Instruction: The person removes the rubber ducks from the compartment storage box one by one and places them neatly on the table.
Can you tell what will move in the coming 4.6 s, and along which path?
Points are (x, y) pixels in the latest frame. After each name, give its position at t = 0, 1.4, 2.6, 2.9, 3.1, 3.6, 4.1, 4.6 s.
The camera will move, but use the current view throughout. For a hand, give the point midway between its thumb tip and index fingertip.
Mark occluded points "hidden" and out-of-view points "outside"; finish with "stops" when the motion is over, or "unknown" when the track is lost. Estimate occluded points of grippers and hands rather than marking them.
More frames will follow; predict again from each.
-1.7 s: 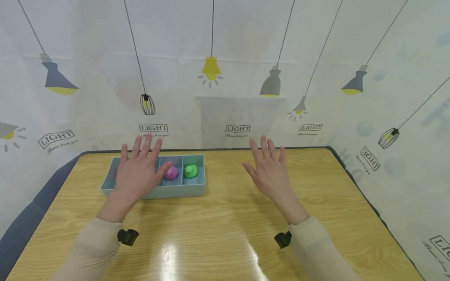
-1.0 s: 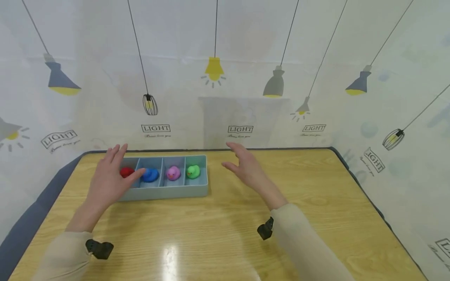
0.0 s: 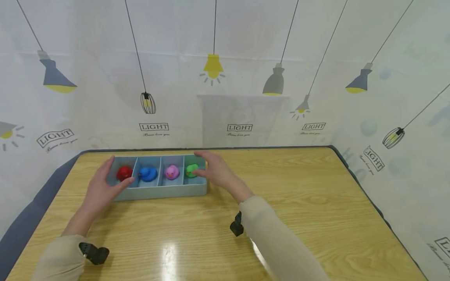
green rubber duck: (192, 171) (191, 170) (190, 173) (190, 173) (190, 172) (190, 167) (203, 160) (216, 170)
right hand: (196, 161) (191, 164) (191, 170) (191, 170) (190, 170) (192, 165) (205, 160) (217, 169)

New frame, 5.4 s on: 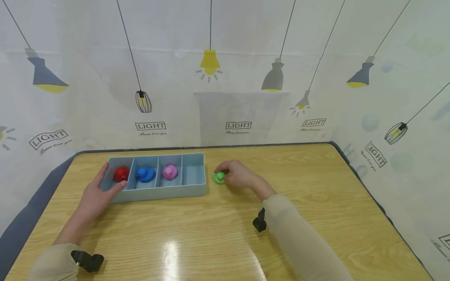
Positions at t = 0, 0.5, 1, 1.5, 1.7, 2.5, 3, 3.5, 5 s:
right hand: (222, 173) (222, 174) (219, 174) (211, 157) (203, 152) (169, 164) (166, 171) stops

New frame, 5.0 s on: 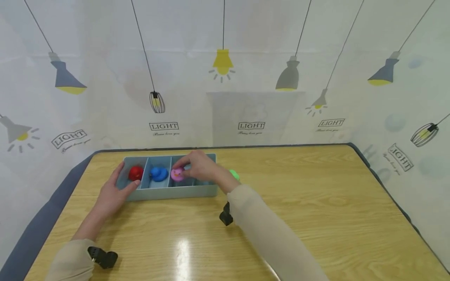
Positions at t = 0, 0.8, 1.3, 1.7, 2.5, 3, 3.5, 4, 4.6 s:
pink rubber duck: (178, 174) (197, 166) (218, 164) (238, 165) (250, 176) stops
right hand: (179, 171) (198, 166) (218, 163) (239, 163) (250, 173) (251, 174) (249, 175) (248, 173) (231, 166)

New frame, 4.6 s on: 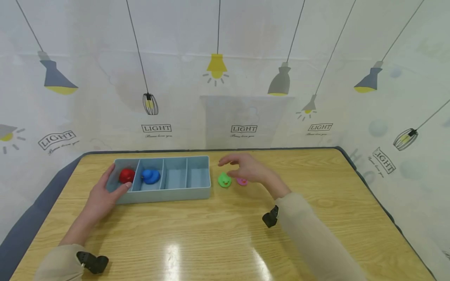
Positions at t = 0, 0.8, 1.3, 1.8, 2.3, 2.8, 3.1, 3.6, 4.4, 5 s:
right hand: (224, 168) (179, 172) (163, 173) (158, 173) (152, 174) (151, 170) (150, 169) (152, 171) (149, 174) (147, 171)

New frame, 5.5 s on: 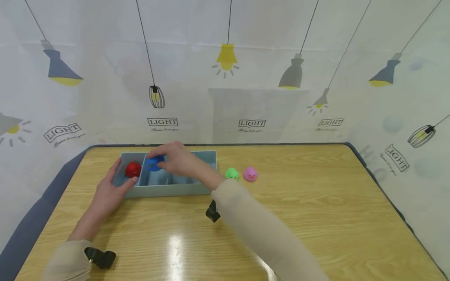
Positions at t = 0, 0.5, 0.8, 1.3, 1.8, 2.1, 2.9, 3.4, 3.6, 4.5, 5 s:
blue rubber duck: (155, 162) (176, 160) (192, 161) (226, 161) (257, 163) (266, 169) (270, 174) stops
right hand: (157, 161) (178, 158) (194, 158) (227, 159) (257, 162) (266, 166) (269, 171) (269, 172) (269, 172) (258, 161) (220, 157)

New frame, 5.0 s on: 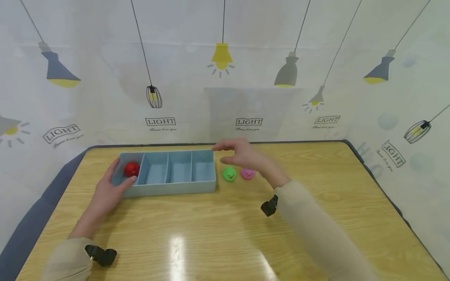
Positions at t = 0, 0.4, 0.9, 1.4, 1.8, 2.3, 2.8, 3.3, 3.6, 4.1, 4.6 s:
right hand: (217, 155) (184, 157) (158, 159) (144, 162) (138, 163) (135, 165) (134, 167) (133, 168) (133, 169) stops

